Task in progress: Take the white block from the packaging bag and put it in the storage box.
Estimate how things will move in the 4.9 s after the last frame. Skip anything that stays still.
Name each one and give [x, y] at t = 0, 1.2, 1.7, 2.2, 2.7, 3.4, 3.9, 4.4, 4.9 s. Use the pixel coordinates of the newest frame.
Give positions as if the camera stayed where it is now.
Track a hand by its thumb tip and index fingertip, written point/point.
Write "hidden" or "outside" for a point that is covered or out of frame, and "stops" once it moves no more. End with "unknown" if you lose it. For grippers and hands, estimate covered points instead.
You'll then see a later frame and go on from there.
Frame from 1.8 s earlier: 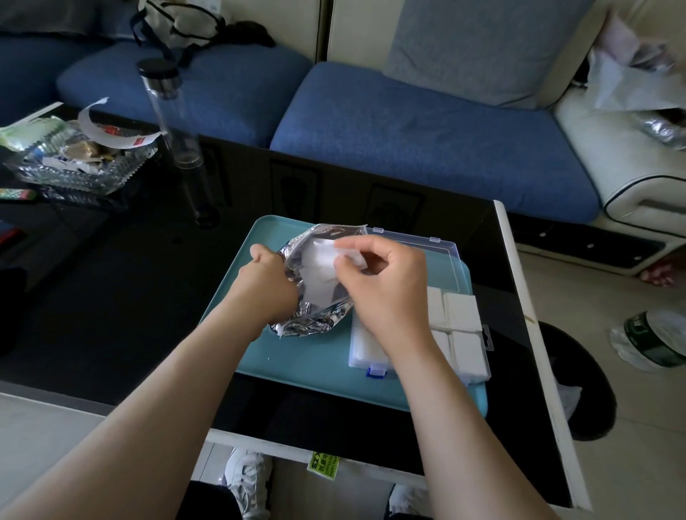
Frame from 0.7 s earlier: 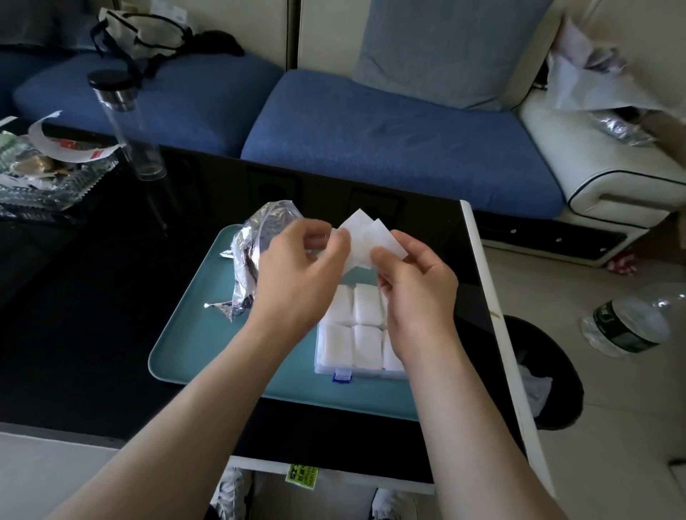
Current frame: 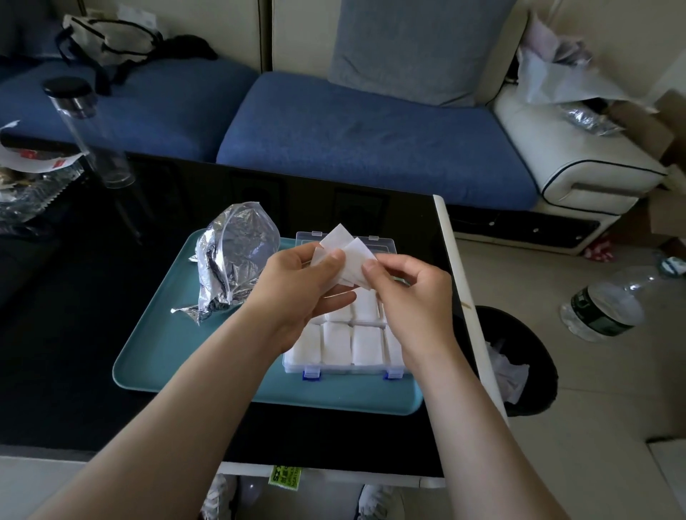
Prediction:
small stack of white pads: [345, 257] [353, 270] [349, 269] [347, 277] [348, 272] [347, 276] [342, 281] [336, 271] [335, 274]
left hand: [339, 255]/[344, 258] [347, 275]/[361, 275] [348, 282]/[358, 274] [331, 286]/[344, 270] [338, 278]/[349, 263] [322, 286]/[341, 276] [332, 297]/[343, 276] [333, 275]/[333, 258] [319, 275]/[333, 263]
right hand: [372, 261]/[370, 254] [376, 256]/[376, 256] [371, 261]/[365, 252] [375, 270]/[363, 265] [374, 265]/[370, 255] [386, 261]/[378, 241] [363, 272]/[355, 263] [365, 271]/[360, 262] [402, 258]/[391, 248]

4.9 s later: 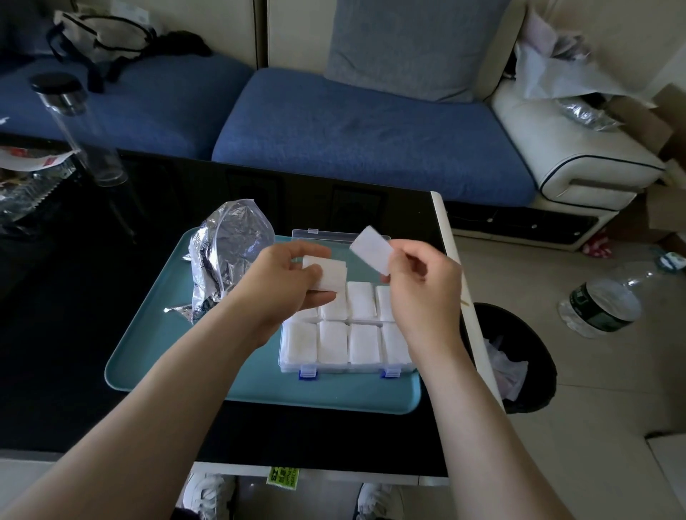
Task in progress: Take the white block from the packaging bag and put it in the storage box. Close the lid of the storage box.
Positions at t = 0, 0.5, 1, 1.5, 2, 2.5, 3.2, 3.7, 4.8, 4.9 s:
small stack of white pads: [330, 271] [338, 291] [361, 336] [364, 340] hidden hidden hidden hidden hidden hidden
clear plastic storage box with hinged lid: [347, 325] [347, 325] [347, 325] [347, 325] [350, 331] [348, 316] [350, 332] [349, 334] [349, 341] [347, 343]
left hand: [314, 273]/[328, 260] [325, 296]/[340, 278] [317, 306]/[340, 292] [297, 297]/[286, 285] [293, 287]/[301, 284] [276, 213]/[318, 251] [307, 341]/[312, 339] [329, 370]/[309, 342] [330, 354]/[299, 325] [322, 337]/[307, 316]
right hand: [399, 255]/[387, 244] [352, 284]/[345, 267] [381, 336]/[379, 337] [378, 326]/[378, 315] [407, 295]/[399, 293] [445, 268]/[410, 274] [398, 343]/[394, 324] [371, 365]/[389, 321] [380, 361]/[384, 343] [377, 353]/[387, 355]

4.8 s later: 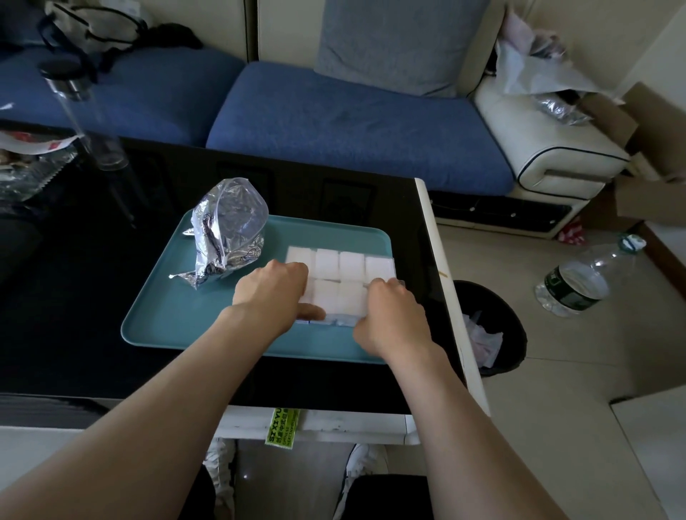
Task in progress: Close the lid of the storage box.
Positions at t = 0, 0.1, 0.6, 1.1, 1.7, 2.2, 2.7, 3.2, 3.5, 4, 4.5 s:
silver foil packaging bag: [226, 228] [226, 228] [236, 224] [292, 186] [322, 204] [301, 276] [316, 291] [320, 281] [311, 265] [323, 199] [341, 201]
left hand: [323, 313]/[296, 289] [316, 297]/[303, 281] [224, 277]/[225, 258] [281, 224]/[288, 222] [277, 248]/[280, 244] [282, 204]/[276, 237] [272, 222]/[278, 230] [255, 219]/[260, 228] [238, 227]/[243, 226] [261, 202]/[263, 224] [356, 307]/[346, 264]
right hand: [367, 317]/[370, 303] [364, 310]/[373, 310] [341, 283]/[340, 286] [328, 227]/[315, 237] [375, 254]/[387, 241] [366, 286]/[352, 297] [384, 247]/[366, 260] [372, 240]/[376, 268] [357, 252]/[354, 271] [348, 248]/[347, 241] [374, 217]/[386, 200]

